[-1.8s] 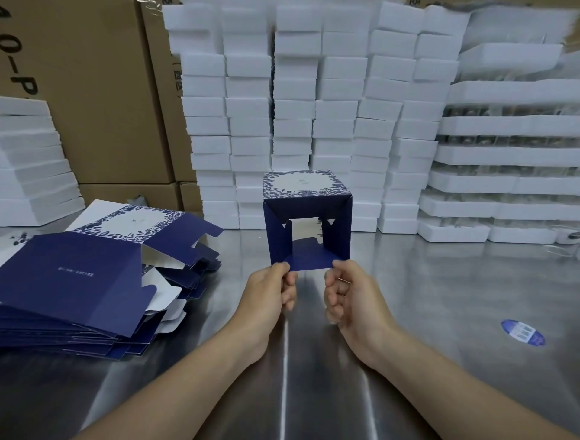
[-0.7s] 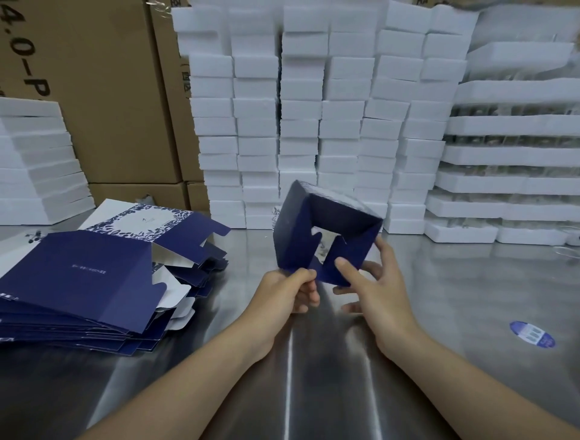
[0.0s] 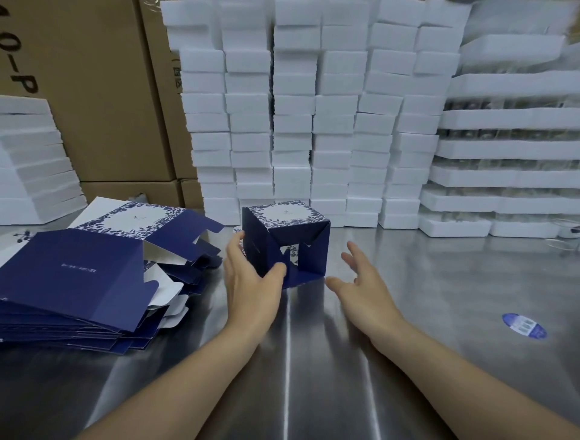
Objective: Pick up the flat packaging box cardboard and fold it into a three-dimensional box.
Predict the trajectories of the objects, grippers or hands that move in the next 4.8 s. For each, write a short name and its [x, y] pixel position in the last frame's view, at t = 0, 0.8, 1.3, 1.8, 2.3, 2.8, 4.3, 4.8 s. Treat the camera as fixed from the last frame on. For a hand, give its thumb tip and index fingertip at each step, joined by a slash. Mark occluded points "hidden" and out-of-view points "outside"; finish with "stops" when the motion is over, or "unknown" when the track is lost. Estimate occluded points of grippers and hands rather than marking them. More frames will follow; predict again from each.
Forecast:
navy floral packaging box: [286, 243] [307, 255] [317, 261] [311, 241] [306, 255] [306, 255] [304, 228] [329, 231]
left hand: [281, 268]/[251, 230] [282, 256]/[273, 235] [309, 260]/[281, 245] [291, 243]/[296, 229] [291, 250]/[259, 226] [300, 262]/[271, 232] [265, 234]/[266, 221] [288, 245]/[291, 225]
right hand: [326, 274]/[345, 238] [329, 260]/[342, 237] [330, 252]/[344, 253] [344, 244]/[332, 230] [327, 259]/[344, 229] [314, 275]/[343, 220] [346, 236]/[363, 209] [338, 261]/[336, 260]

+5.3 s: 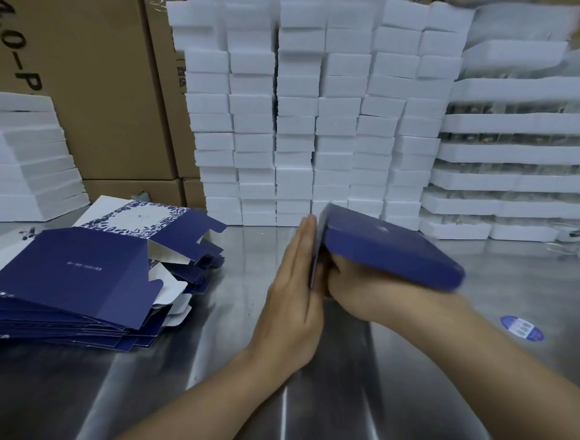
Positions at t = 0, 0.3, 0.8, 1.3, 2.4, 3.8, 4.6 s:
navy floral packaging box: [358, 247] [324, 233] [315, 223] [320, 251] [323, 233] [326, 230] [336, 231]
left hand: [313, 266]/[311, 223] [285, 247]/[278, 216] [271, 245]/[284, 251] [305, 244]/[263, 210] [293, 261]/[283, 242] [292, 257]/[284, 237] [296, 257]/[287, 236]
right hand: [321, 267]/[309, 259] [340, 216]/[315, 215] [345, 220]/[352, 199] [346, 279]/[352, 291] [329, 275]/[327, 281] [335, 262]/[323, 279] [319, 259]/[318, 279]

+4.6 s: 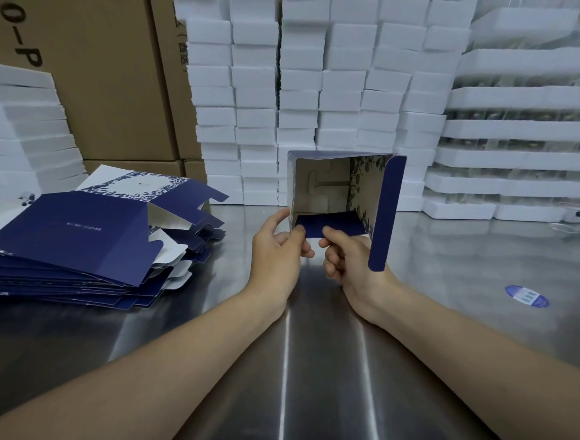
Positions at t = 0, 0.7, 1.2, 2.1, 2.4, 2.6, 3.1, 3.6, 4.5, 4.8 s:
navy floral packaging box: [339, 197] [327, 199] [330, 201] [272, 195] [286, 193] [306, 191] [310, 187] [329, 188] [318, 191] [315, 194]
left hand: [298, 224]/[289, 203] [298, 229]/[283, 208] [270, 219]/[279, 201] [281, 225]/[282, 218] [306, 215]/[303, 235] [318, 218]/[296, 254] [302, 227]/[306, 247] [312, 226]/[309, 246] [303, 228]/[298, 247] [284, 230]/[282, 246]
right hand: [321, 227]/[320, 246] [351, 236]/[346, 240] [361, 216]/[359, 244] [314, 222]/[345, 191] [302, 239]/[300, 257] [297, 239]/[292, 259] [319, 237]/[313, 252] [316, 239]/[314, 252] [329, 240]/[333, 254] [330, 239]/[336, 254]

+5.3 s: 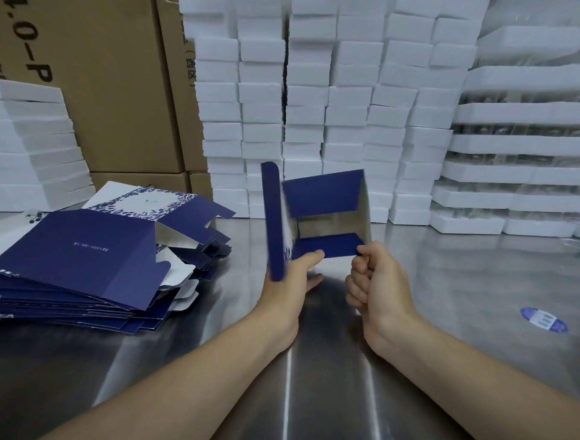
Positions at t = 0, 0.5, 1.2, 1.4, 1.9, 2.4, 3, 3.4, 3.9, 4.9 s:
navy floral packaging box: [323, 215] [343, 214] [327, 245] [333, 252] [325, 252] [323, 254] [325, 254] [326, 253] [325, 249] [320, 241]
left hand: [322, 248]/[306, 240] [309, 264]/[290, 203] [300, 222]/[285, 197] [296, 221]/[300, 215] [311, 227]/[315, 209] [327, 235]/[330, 229] [323, 233]/[321, 229] [310, 228]/[313, 224] [296, 223]/[300, 219] [316, 238]/[315, 229]
right hand: [357, 250]/[364, 272] [366, 229]/[383, 263] [372, 226]/[363, 233] [383, 219]/[368, 219] [343, 236]/[343, 208] [338, 238]/[333, 235] [341, 233]/[339, 228] [348, 232]/[345, 228] [357, 227]/[353, 222] [335, 245]/[339, 229]

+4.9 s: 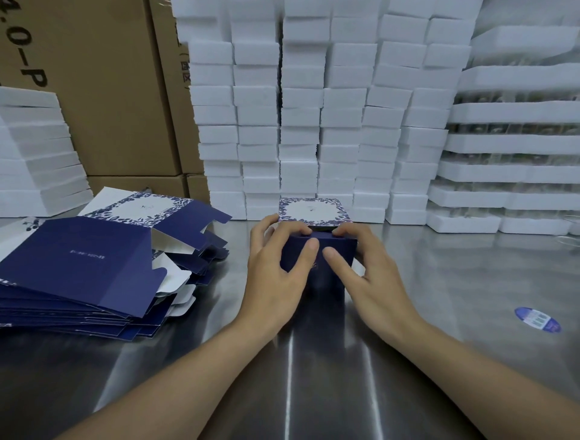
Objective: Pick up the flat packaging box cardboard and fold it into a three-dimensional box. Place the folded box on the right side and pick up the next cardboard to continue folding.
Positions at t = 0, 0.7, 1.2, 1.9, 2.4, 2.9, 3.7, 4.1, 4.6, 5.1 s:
navy floral packaging box: [315, 245] [313, 239] [317, 246] [304, 251] [339, 256] hidden hidden [430, 207] stops
left hand: [311, 242]/[310, 233] [292, 237]/[301, 237] [305, 242]/[288, 218] [277, 223]/[263, 202] [312, 227]/[326, 190] unknown
right hand: [330, 250]/[334, 233] [349, 242]/[344, 242] [337, 244]/[351, 224] [336, 252]/[345, 222] [332, 287]/[314, 230] unknown

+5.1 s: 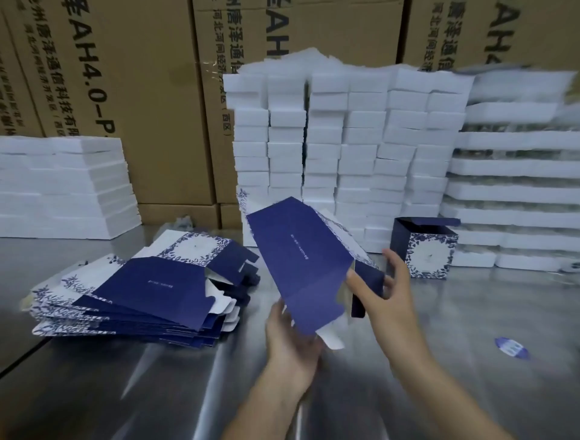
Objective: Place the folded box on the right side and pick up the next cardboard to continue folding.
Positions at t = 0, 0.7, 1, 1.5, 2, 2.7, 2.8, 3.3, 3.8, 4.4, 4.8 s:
navy floral packaging box: hidden [337, 270] [349, 277] [345, 277] [355, 276] [326, 286] [333, 290] [348, 292] [357, 287] stops

